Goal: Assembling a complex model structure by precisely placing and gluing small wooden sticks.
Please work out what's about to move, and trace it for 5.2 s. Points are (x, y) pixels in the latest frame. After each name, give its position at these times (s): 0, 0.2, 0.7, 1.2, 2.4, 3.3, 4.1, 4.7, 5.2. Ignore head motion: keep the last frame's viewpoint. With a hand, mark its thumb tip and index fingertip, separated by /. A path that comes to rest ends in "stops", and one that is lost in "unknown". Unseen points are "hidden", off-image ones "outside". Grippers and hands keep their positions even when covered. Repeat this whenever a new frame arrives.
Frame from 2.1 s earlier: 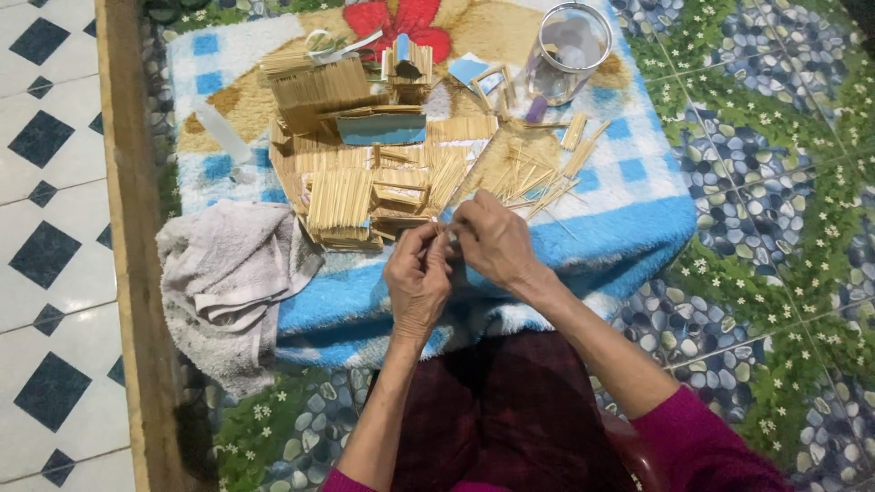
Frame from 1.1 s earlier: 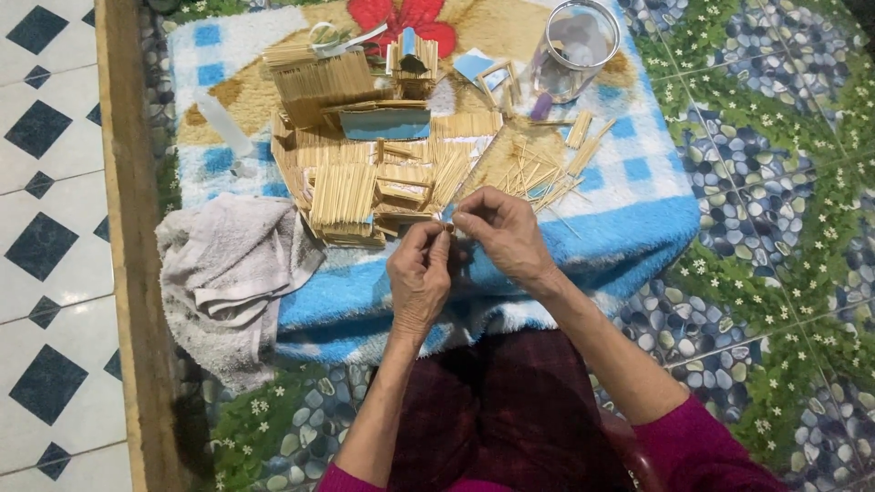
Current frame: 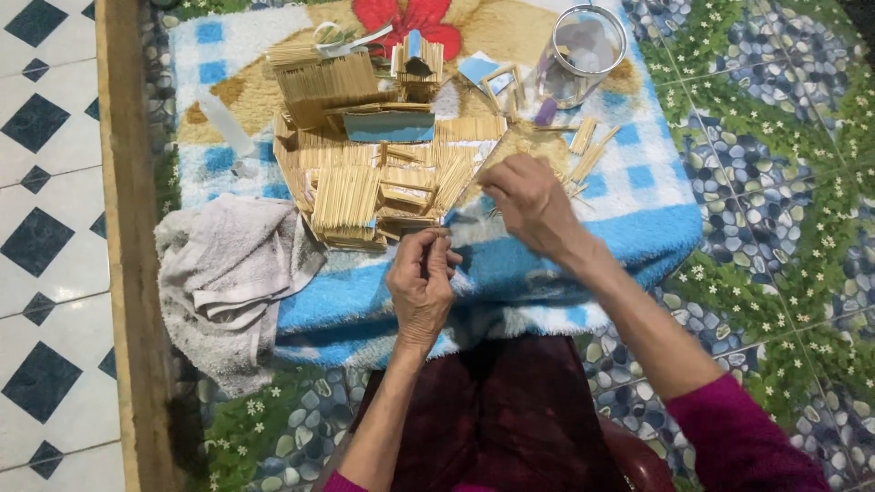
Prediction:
right hand: (485, 185)/(482, 190) (480, 178)/(482, 172) (459, 175)/(462, 175) (493, 198)/(489, 199) (512, 186)/(512, 174) (481, 171)/(480, 180) (498, 183)/(490, 184) (478, 202)/(480, 199) (479, 183)/(483, 180)

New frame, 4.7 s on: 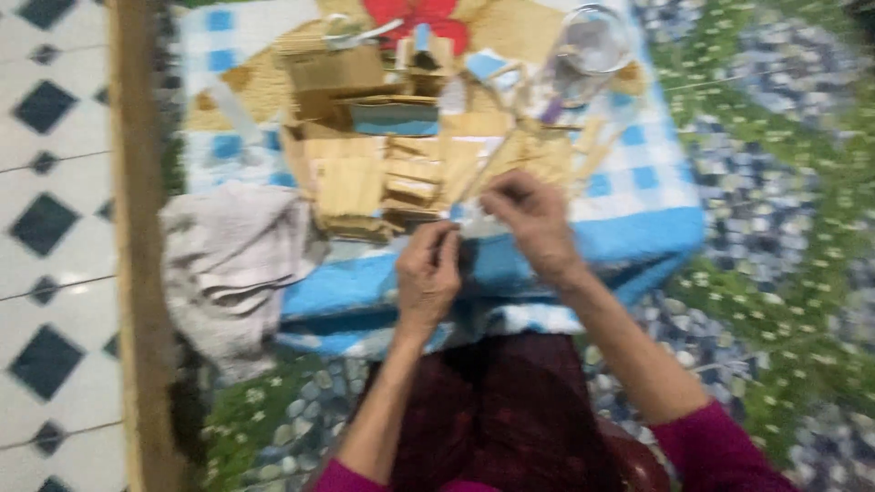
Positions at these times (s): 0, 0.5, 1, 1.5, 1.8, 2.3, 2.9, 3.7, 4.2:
right hand: (477, 195)/(479, 192) (479, 177)/(483, 173) (482, 173)/(489, 171) (505, 177)/(509, 176) (488, 180)/(488, 180) (467, 173)/(468, 180) (471, 174)/(468, 176) (468, 210)/(463, 209) (457, 170)/(460, 181)

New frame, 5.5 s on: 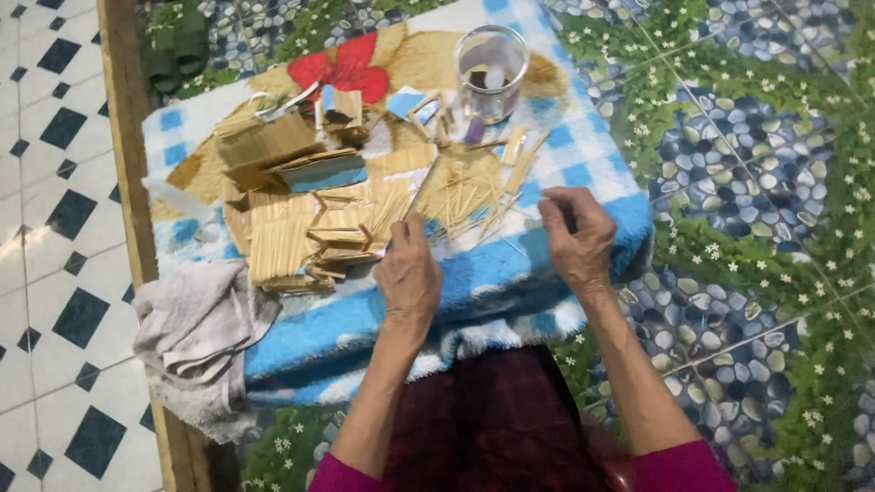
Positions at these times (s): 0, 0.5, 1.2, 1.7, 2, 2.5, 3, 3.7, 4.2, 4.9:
small bunch of wooden sticks: hidden hidden hidden hidden hidden hidden (435, 178) (463, 217) (469, 226) (441, 228)
left hand: (421, 255)/(417, 222) (432, 226)/(435, 200) (458, 181)/(450, 181) (478, 202)/(448, 205) (474, 202)/(460, 198) (461, 196)/(450, 194) (433, 190)/(439, 205) (462, 224)/(473, 238) (459, 243)/(479, 248) (452, 243)/(462, 245)
right hand: (543, 201)/(545, 196) (517, 233)/(524, 236) (524, 204)/(537, 218) (518, 207)/(531, 219) (522, 211)/(532, 216) (513, 219)/(523, 222) (481, 198)/(484, 187) (467, 219)/(471, 202) (477, 229)/(463, 215) (445, 235)/(447, 230)

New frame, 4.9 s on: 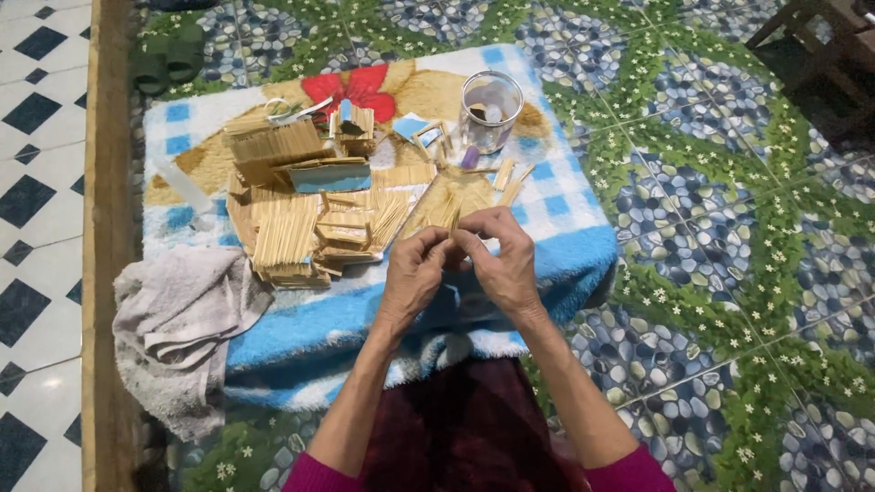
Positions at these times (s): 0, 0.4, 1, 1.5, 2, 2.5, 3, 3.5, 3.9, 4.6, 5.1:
small bunch of wooden sticks: (453, 224) (434, 233) (429, 236) (435, 246) (389, 260) (377, 262) (376, 263) (377, 261) (369, 255) (370, 257) (353, 259)
thin wooden stick: hidden hidden hidden (453, 242) (530, 221) (513, 205) (385, 213) (364, 221) hidden hidden hidden
left hand: (460, 238)/(468, 242) (431, 239)/(441, 251) (425, 243)/(433, 249) (432, 250)/(438, 254) (384, 266)/(390, 270) (372, 271)/(379, 271) (373, 271)/(377, 274) (375, 272)/(379, 272) (366, 268)/(373, 268) (367, 264)/(374, 268) (353, 265)/(364, 266)
right hand: (456, 231)/(458, 226) (438, 227)/(446, 229) (433, 227)/(441, 229) (461, 222)/(463, 226) (533, 211)/(538, 211) (511, 204)/(514, 206) (401, 194)/(400, 203) (371, 204)/(376, 214) (405, 218)/(397, 219) (370, 250)/(375, 249) (400, 242)/(397, 244)

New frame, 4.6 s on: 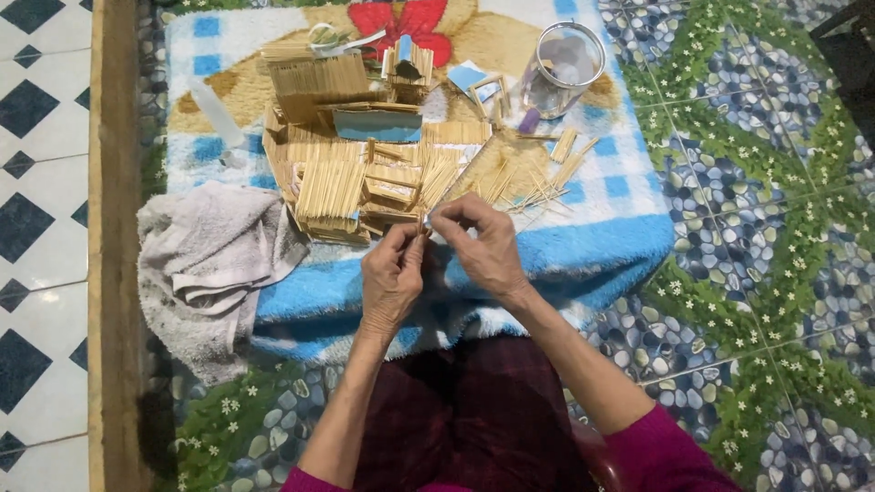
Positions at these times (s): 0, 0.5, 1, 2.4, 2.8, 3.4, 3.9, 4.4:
small bunch of wooden sticks: (424, 225) (406, 226) (412, 221) (432, 233) hidden hidden hidden hidden
thin wooden stick: hidden hidden hidden (437, 226) (449, 232) (437, 239) (429, 193) (418, 192)
right hand: (427, 219)/(432, 218) (455, 212)/(452, 214) (438, 175)/(446, 185) (444, 207)/(444, 212) (451, 218)/(455, 217) (437, 231)/(442, 236) (445, 171)/(447, 184) (423, 171)/(430, 182)

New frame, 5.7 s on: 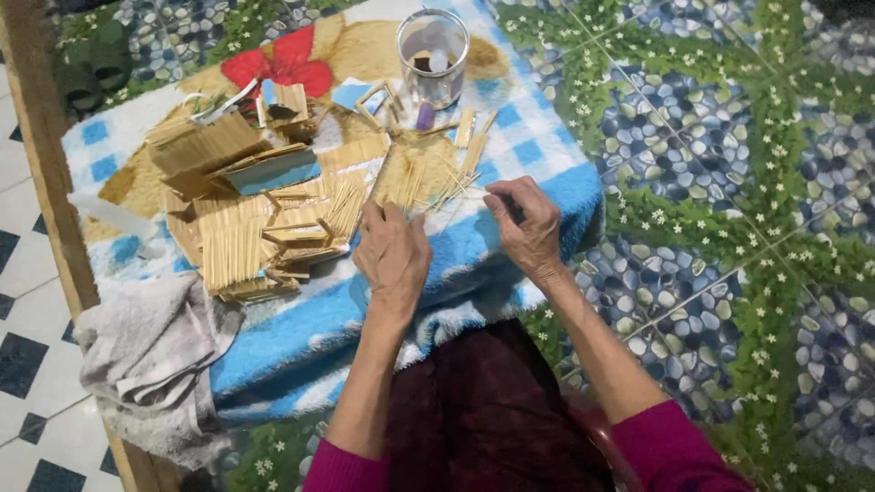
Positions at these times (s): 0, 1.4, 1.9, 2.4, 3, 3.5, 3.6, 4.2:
small bunch of wooden sticks: (407, 191) (407, 191) (406, 186) (404, 180) (399, 190) (411, 187) (404, 183) (348, 231)
left hand: (422, 217)/(395, 216) (414, 213)/(396, 211) (408, 208)/(404, 203) (409, 195)/(407, 195) (406, 196)/(409, 199) (411, 197)/(410, 203) (400, 203)/(403, 208) (352, 243)/(356, 246)
right hand: (486, 194)/(487, 192) (487, 194)/(489, 192) (486, 192)/(489, 190) (487, 193)/(489, 192) (486, 194)/(488, 193) (426, 193)/(428, 174) (402, 187)/(403, 177) (387, 192)/(393, 193)

